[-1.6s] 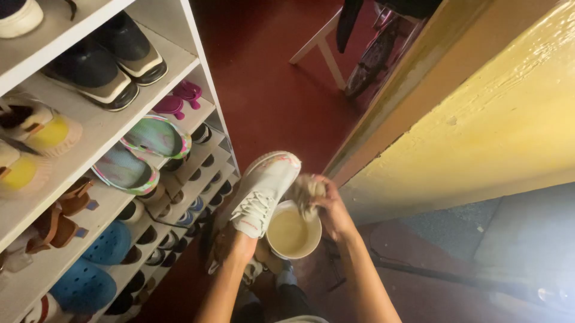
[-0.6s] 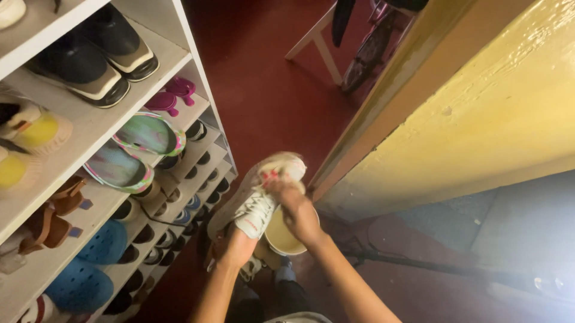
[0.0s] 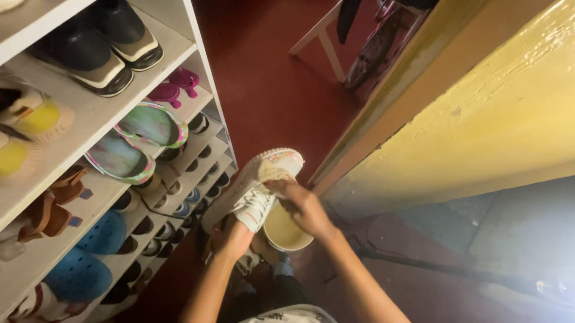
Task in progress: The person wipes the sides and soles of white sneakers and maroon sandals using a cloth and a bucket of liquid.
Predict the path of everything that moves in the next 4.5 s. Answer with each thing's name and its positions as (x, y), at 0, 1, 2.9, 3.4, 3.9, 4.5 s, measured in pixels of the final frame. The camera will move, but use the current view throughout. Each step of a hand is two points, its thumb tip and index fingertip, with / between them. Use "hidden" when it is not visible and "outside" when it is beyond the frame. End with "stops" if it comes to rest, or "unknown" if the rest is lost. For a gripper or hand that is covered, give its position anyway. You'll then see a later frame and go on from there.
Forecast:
white knit sneaker with floral pattern: (252, 193) (239, 199) (237, 177) (250, 202) (233, 220) (243, 218)
beige cleaning cloth: (272, 174) (248, 203) (252, 213) (290, 146) (285, 176) (276, 184)
left hand: (248, 201)/(254, 190) (261, 212)/(264, 206) (222, 189)/(241, 181) (241, 217)/(245, 205) (259, 231)/(256, 216) (271, 235)/(272, 224)
right hand: (292, 201)/(275, 182) (275, 234)/(249, 219) (271, 226)/(267, 208) (294, 147)/(295, 134) (290, 204)/(275, 174) (279, 222)/(268, 201)

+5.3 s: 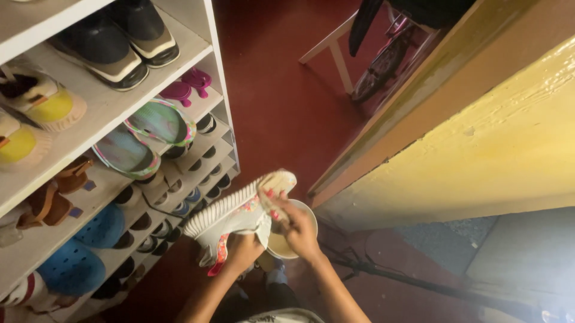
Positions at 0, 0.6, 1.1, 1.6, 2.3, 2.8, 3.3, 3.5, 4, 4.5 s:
white knit sneaker with floral pattern: (236, 218) (235, 203) (254, 198) (240, 181) (252, 200) (250, 208) (255, 212) (251, 187) (249, 176) (267, 179)
beige cleaning cloth: (273, 191) (260, 206) (283, 202) (250, 219) (274, 161) (271, 168) (271, 165) (265, 196) (266, 249) (283, 237)
left hand: (266, 233)/(265, 223) (261, 225)/(256, 206) (243, 206)/(258, 195) (226, 193)/(243, 194) (238, 194)/(253, 178) (239, 203)/(255, 194) (248, 197)/(256, 189) (232, 191)/(241, 184) (227, 181)/(234, 168) (264, 201)/(265, 192)
right hand: (275, 227)/(264, 204) (277, 241)/(262, 221) (301, 187)/(297, 175) (252, 249)/(245, 217) (268, 191)/(268, 160) (267, 188)/(267, 174) (279, 180)/(283, 153) (267, 220)/(265, 194) (290, 222)/(269, 217) (290, 212)/(280, 205)

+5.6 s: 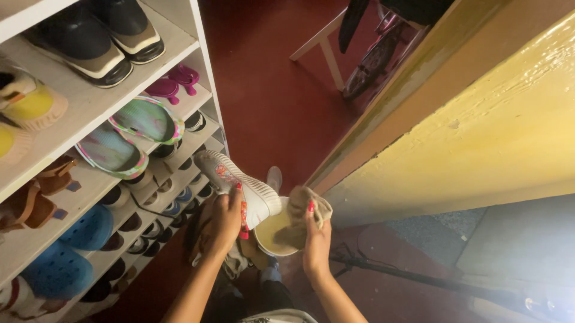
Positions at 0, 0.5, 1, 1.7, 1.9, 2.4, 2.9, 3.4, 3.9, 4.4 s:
white knit sneaker with floral pattern: (243, 190) (233, 190) (238, 189) (249, 214) (260, 207) (257, 223) (253, 193) (253, 206) (256, 229) (259, 225)
beige cleaning cloth: (304, 214) (250, 211) (258, 200) (303, 201) (266, 229) (274, 188) (252, 221) (288, 198) (260, 180) (292, 176)
left hand: (238, 186)/(242, 201) (242, 196)/(249, 203) (251, 201)/(260, 211) (231, 198)/(250, 195) (237, 208)/(256, 208) (243, 221)/(245, 214) (237, 212)/(245, 204) (234, 215)/(246, 209) (250, 231)/(251, 226) (250, 244)/(252, 234)
right hand: (308, 211)/(302, 201) (257, 226)/(257, 195) (261, 213)/(260, 188) (301, 198)/(296, 189) (261, 232)/(252, 220) (282, 201)/(277, 171) (251, 217)/(260, 184) (291, 199)/(286, 192) (263, 179)/(281, 157) (296, 166)/(295, 157)

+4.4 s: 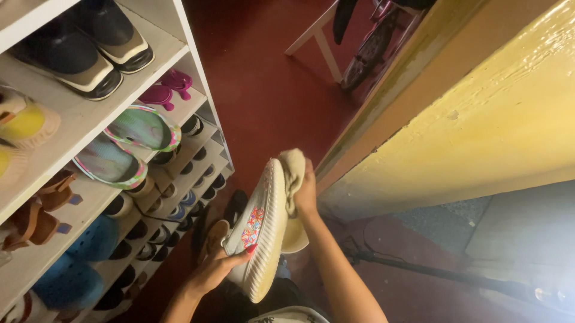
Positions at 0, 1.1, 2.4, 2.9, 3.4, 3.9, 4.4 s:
white knit sneaker with floral pattern: (261, 229) (265, 226) (247, 188) (254, 188) (262, 176) (260, 163) (260, 163)
beige cleaning cloth: (292, 177) (286, 174) (260, 253) hidden hidden hidden hidden
left hand: (252, 250)/(254, 238) (256, 251)/(259, 239) (251, 203)/(248, 216) (265, 213)/(261, 222) (275, 202)/(273, 206) (256, 196)/(256, 197) (235, 255)/(234, 257)
right hand: (295, 167)/(293, 158) (294, 158)/(286, 155) (248, 236)/(258, 223) (248, 225)/(280, 221) (252, 216)/(256, 213) (248, 219)/(252, 211) (248, 262)/(255, 259)

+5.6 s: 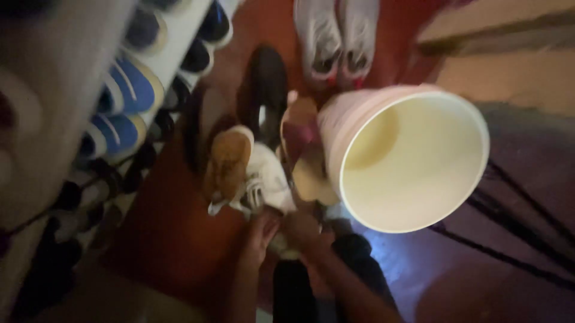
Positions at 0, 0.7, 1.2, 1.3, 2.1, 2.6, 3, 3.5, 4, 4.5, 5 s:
beige cleaning cloth: (292, 235) outside hidden hidden hidden hidden hidden hidden hidden hidden hidden
left hand: (259, 217)/(265, 210) outside/(250, 281) unknown
right hand: (280, 224)/(288, 224) outside unknown

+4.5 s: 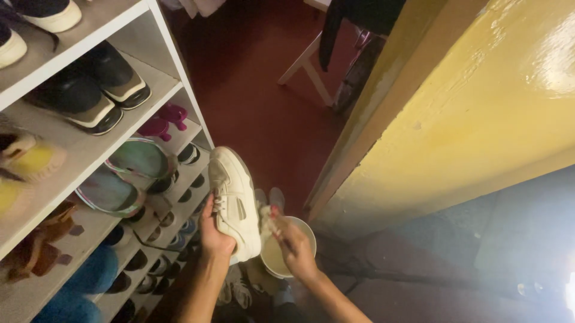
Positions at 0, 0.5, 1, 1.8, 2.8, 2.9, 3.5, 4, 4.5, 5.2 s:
beige cleaning cloth: (268, 222) (263, 223) (271, 228) (276, 191) (263, 228) (272, 217) (268, 213) (266, 211) (263, 217) (277, 199)
plain white leather sneaker: (234, 205) (227, 198) (232, 198) (238, 225) (243, 235) (245, 234) (247, 235) (244, 237) (243, 238) (242, 228)
left hand: (212, 196)/(226, 183) (207, 191)/(220, 178) (209, 189)/(226, 177) (265, 220)/(263, 211) (266, 236)/(263, 229) (265, 236)/(262, 229) (264, 236)/(262, 230) (264, 236)/(263, 231) (261, 236)/(262, 231) (264, 234)/(258, 225)
right hand: (276, 239)/(274, 227) (272, 244)/(262, 221) (280, 241)/(269, 220) (274, 194)/(266, 176) (274, 242)/(249, 222) (280, 238)/(256, 214) (280, 229)/(260, 211) (275, 229)/(258, 214) (271, 233)/(254, 218) (277, 233)/(259, 219)

